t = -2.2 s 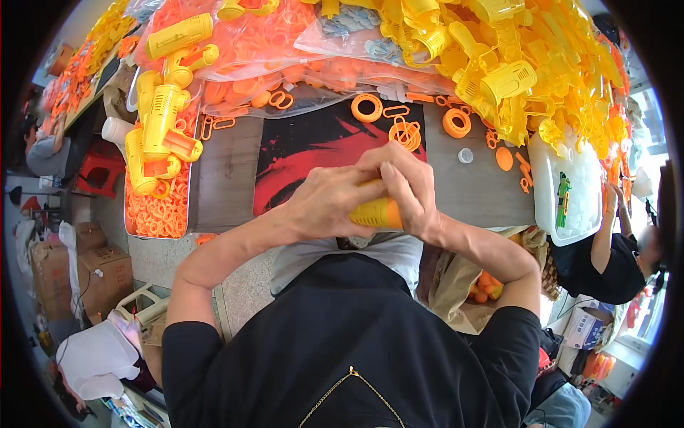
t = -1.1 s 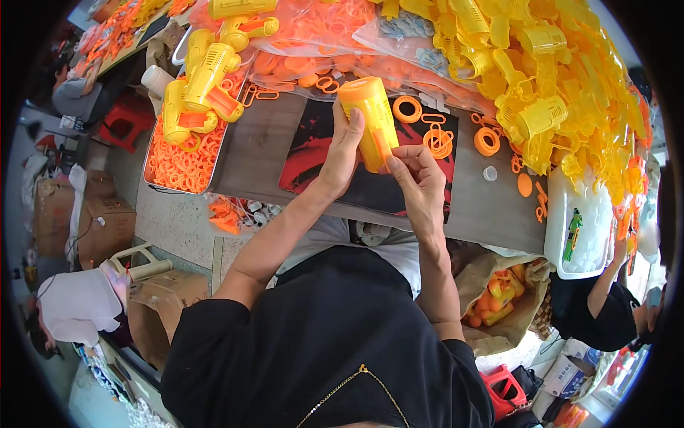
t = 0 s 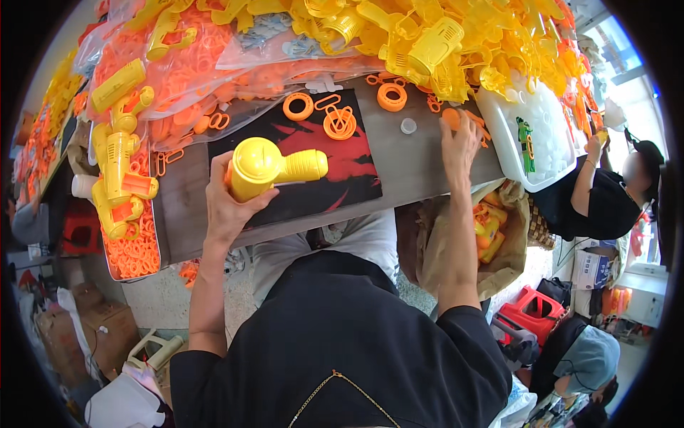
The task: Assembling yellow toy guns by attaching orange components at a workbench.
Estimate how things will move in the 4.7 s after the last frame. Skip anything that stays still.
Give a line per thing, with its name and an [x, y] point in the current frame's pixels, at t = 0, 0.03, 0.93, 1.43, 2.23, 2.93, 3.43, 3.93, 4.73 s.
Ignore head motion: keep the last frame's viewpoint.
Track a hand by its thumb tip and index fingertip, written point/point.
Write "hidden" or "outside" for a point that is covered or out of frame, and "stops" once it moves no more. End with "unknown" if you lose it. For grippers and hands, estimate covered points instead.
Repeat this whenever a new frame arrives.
yellow toy gun: [265, 168] [269, 165] [287, 169] [311, 201] [195, 243] [223, 201] [262, 190] [250, 215] [210, 215]
round orange cap: [451, 119] [453, 119] [294, 157] hidden hidden hidden hidden hidden hidden
small orange end cap: hidden hidden hidden hidden [212, 119] [263, 161] hidden hidden [258, 201]
small orange ring: [221, 122] [221, 122] [221, 122] [221, 122] [221, 122] [221, 122] [221, 122] [221, 122] [233, 114]
left hand: [276, 193]/[248, 150] [280, 191]/[249, 147] [308, 188]/[280, 136] [324, 217]/[327, 174] [211, 248]/[169, 237] [233, 207]/[200, 173] [281, 210]/[243, 163] [241, 207]/[219, 183] [193, 206]/[194, 191]
right hand: [436, 122]/[443, 111] [446, 121]/[455, 112] [308, 169]/[300, 140] [291, 157]/[291, 172] [210, 123]/[216, 107] [275, 172]/[254, 152] [285, 118]/[263, 150] [282, 197]/[287, 193] [237, 119]/[234, 115]

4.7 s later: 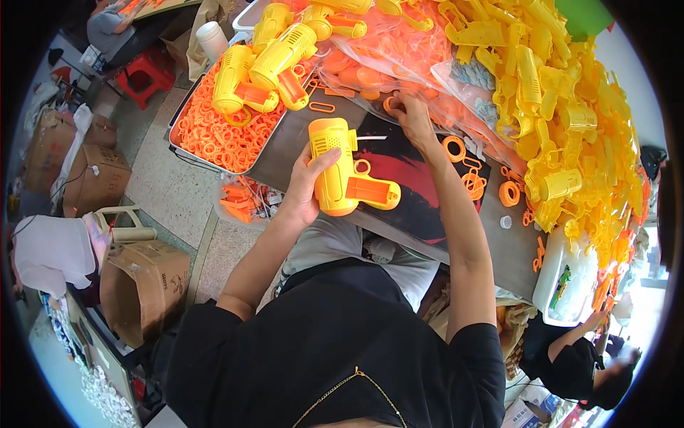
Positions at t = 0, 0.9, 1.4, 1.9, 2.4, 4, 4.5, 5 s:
yellow toy gun: [340, 171] [402, 175] [418, 172] [410, 171] [414, 165] [407, 194] [422, 191] [422, 191]
small orange end cap: [393, 196] [444, 222] [431, 237] [426, 235] [430, 228] [403, 227] stops
left hand: [337, 152]/[336, 139] [409, 163]/[400, 137] [433, 180]/[415, 126] [425, 168]/[412, 126] [423, 154]/[409, 119] [411, 179]/[413, 166] [386, 172]/[388, 149] [383, 175]/[382, 153]
right hand: [393, 112]/[393, 107] [425, 169]/[430, 147] [414, 188]/[432, 159] [420, 175]/[417, 152] [421, 167]/[419, 151] [419, 177]/[425, 174] [463, 201]/[469, 184] [474, 182]/[477, 177]

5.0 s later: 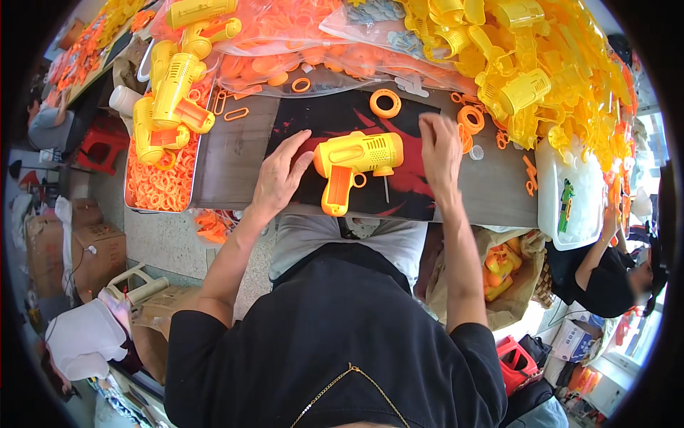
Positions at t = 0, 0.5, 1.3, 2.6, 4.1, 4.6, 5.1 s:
small orange end cap: [333, 210] [333, 210] [333, 210] [333, 210] [335, 195] stops
blue label sticker: hidden hidden [419, 125] [408, 124] [383, 136] [362, 139] [362, 141]
left hand: [314, 155]/[309, 132] [316, 151]/[315, 136] [340, 174]/[341, 142] [406, 123]/[413, 94] [347, 147]/[346, 133] stops
right hand: [422, 124]/[424, 117] [412, 92]/[415, 89] [430, 132]/[432, 122] [418, 138]/[409, 135] [400, 133]/[401, 134] [386, 147]/[380, 134] [379, 158]/[366, 138]

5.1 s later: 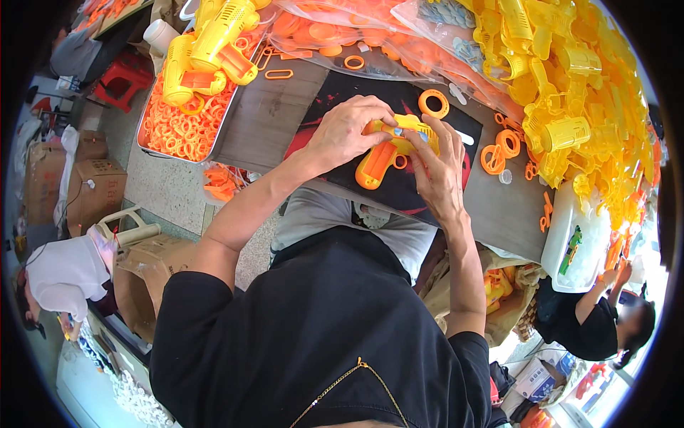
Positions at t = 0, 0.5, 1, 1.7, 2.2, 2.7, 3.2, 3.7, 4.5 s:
yellow toy gun: [393, 142] [393, 140] [394, 142] [392, 139] [400, 134] [402, 147] [409, 148] [408, 149] [417, 151]
small orange end cap: [367, 182] [366, 182] [368, 181] [364, 182] [412, 171] [422, 202] stops
orange oval side plate: hidden hidden hidden hidden hidden hidden [377, 106] [419, 143] [421, 145]
left hand: [388, 138]/[390, 125] [387, 138]/[388, 123] [384, 141]/[399, 135] [376, 147]/[399, 137] [345, 110]/[343, 72] [370, 116]/[374, 89] [368, 110]/[364, 104] [405, 118]/[405, 107] [417, 148]/[412, 125]
right hand: [416, 155]/[409, 133] [413, 154]/[406, 131] [422, 141]/[422, 124] [404, 147]/[410, 112] [422, 138]/[403, 113] [424, 153]/[429, 128] [434, 135]/[440, 118] [433, 141]/[436, 141] [467, 147]/[466, 143]

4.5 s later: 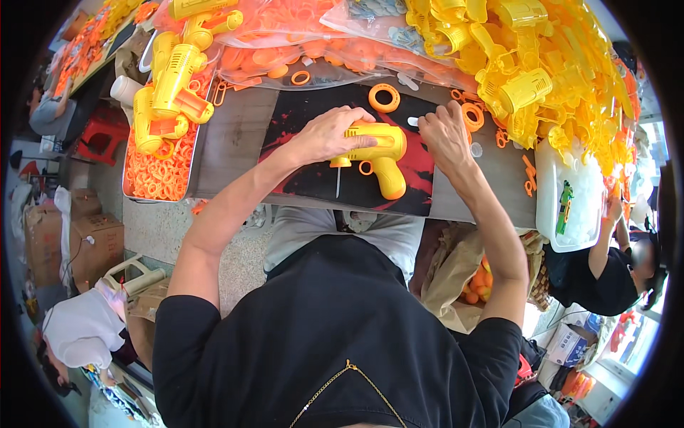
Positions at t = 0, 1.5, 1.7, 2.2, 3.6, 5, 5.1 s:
blue label sticker: [415, 121] [416, 128] [419, 144] [408, 142] [378, 140] hidden hidden
left hand: [375, 144]/[368, 123] [386, 133]/[383, 120] [368, 147]/[365, 132] [367, 148]/[367, 132] [367, 149]/[363, 137] [223, 87]/[217, 77] [185, 62]/[168, 56]
right hand: [429, 130]/[427, 127] [433, 127]/[430, 133] [437, 143]/[436, 152] [424, 140]/[423, 148] [398, 131]/[392, 120] [469, 212]/[477, 207] [440, 191]/[443, 183]

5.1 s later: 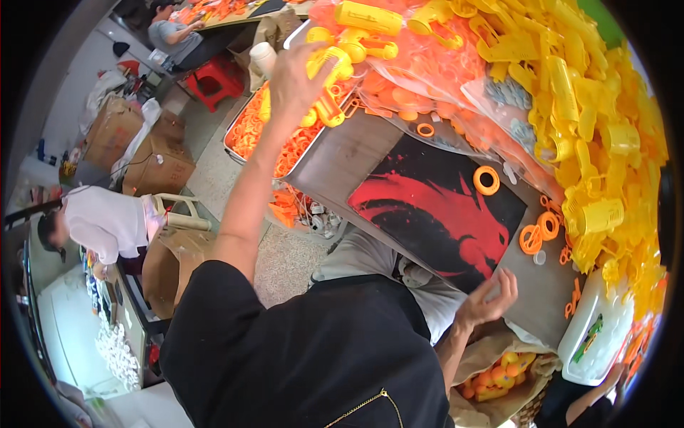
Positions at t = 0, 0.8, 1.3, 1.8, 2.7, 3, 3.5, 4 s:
yellow toy gun: [324, 75] [353, 135] [463, 199] [472, 200] [467, 207] [471, 200] [449, 243] [474, 216]
large orange ring: [486, 180] [470, 197] [488, 199] [500, 204] [498, 213] [499, 204] [488, 259] [501, 226]
left hand: [336, 65]/[322, 51] [370, 149]/[355, 98] [454, 225]/[471, 177] [466, 229]/[485, 183] [460, 230]/[510, 181] [463, 224]/[511, 175] [442, 253]/[485, 232] [464, 240]/[504, 199]
right hand: [496, 277]/[502, 271] [456, 204]/[471, 179] [479, 229]/[494, 174] [494, 224]/[501, 178] [488, 221]/[499, 189] [493, 213]/[501, 183] [487, 210]/[472, 206] [509, 174]/[482, 187]

